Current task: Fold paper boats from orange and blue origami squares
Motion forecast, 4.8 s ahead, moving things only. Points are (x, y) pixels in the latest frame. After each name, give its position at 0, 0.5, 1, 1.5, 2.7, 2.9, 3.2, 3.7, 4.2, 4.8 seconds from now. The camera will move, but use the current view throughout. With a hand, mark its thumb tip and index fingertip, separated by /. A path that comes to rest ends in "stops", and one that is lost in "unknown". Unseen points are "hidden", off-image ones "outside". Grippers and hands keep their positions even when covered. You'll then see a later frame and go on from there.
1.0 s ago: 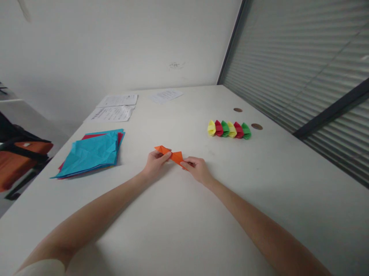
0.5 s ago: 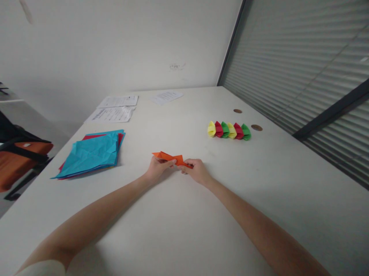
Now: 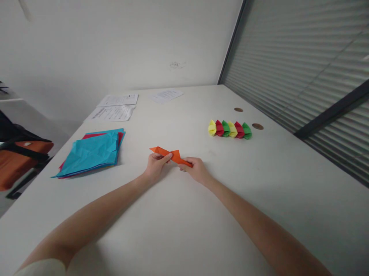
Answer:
folded orange origami paper: (173, 156) (171, 159) (170, 161) (170, 162) (174, 157) (170, 156) (164, 152) (162, 152) (164, 155) (163, 155)
left hand: (172, 155)/(170, 158) (179, 163)/(176, 165) (179, 165)/(176, 169) (181, 166)/(176, 169) (167, 151)/(170, 152) (176, 159)/(174, 163) (177, 159)/(176, 160) (176, 160)/(175, 161) (178, 163)/(179, 164) (177, 162)/(178, 163)
right hand: (178, 165)/(179, 168) (178, 165)/(182, 169) (176, 170)/(183, 173) (177, 170)/(184, 175) (178, 165)/(182, 175) (177, 167)/(179, 171) (178, 163)/(180, 169) (180, 168)/(175, 163) (183, 166)/(180, 166) (180, 167)/(177, 166)

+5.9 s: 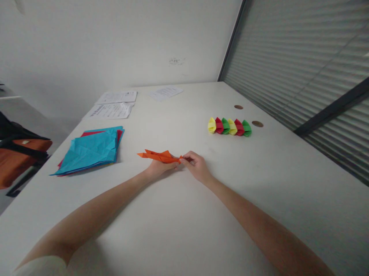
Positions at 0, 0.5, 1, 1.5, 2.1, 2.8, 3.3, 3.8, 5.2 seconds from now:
folded orange origami paper: (163, 157) (163, 155) (163, 155) (163, 155) (161, 151) (162, 152) (163, 154) (164, 156) (166, 176)
left hand: (179, 164)/(177, 165) (179, 162)/(179, 159) (167, 147)/(175, 155) (179, 162)/(175, 165) (176, 159)/(175, 162) (178, 161)/(176, 162) (181, 163)/(179, 163) (182, 167)/(179, 154) (184, 166)/(181, 172)
right hand: (180, 159)/(181, 162) (181, 159)/(181, 163) (180, 158)/(181, 163) (180, 160)/(181, 163) (180, 163)/(174, 160) (180, 159)/(181, 164) (179, 160)/(181, 164) (178, 162)/(183, 171) (183, 155)/(181, 161)

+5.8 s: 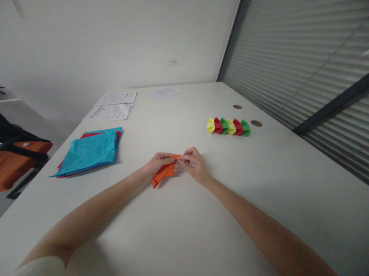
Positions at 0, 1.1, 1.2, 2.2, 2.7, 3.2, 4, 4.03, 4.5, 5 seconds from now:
folded orange origami paper: (165, 170) (168, 176) (166, 175) (174, 153) (192, 151) (193, 153) stops
left hand: (177, 160)/(180, 159) (180, 164)/(180, 168) (180, 164)/(178, 169) (178, 166)/(180, 169) (178, 165)/(179, 157) (178, 164)/(176, 160) (176, 160)/(174, 159) stops
right hand: (179, 161)/(177, 160) (181, 159)/(180, 161) (180, 159)/(180, 162) (181, 157)/(182, 155) (189, 151)/(189, 157) (184, 155)/(181, 159) stops

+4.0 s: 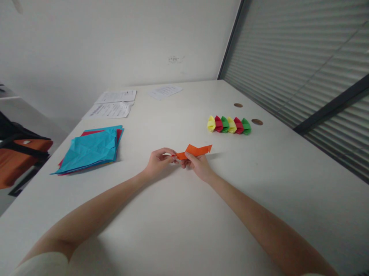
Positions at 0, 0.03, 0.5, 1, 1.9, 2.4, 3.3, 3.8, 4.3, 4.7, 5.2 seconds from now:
right hand: (185, 153)/(182, 159) (185, 153)/(181, 159) (185, 154)/(181, 159) (184, 154)/(182, 159) (179, 159)/(180, 160) (178, 161)/(180, 160) stops

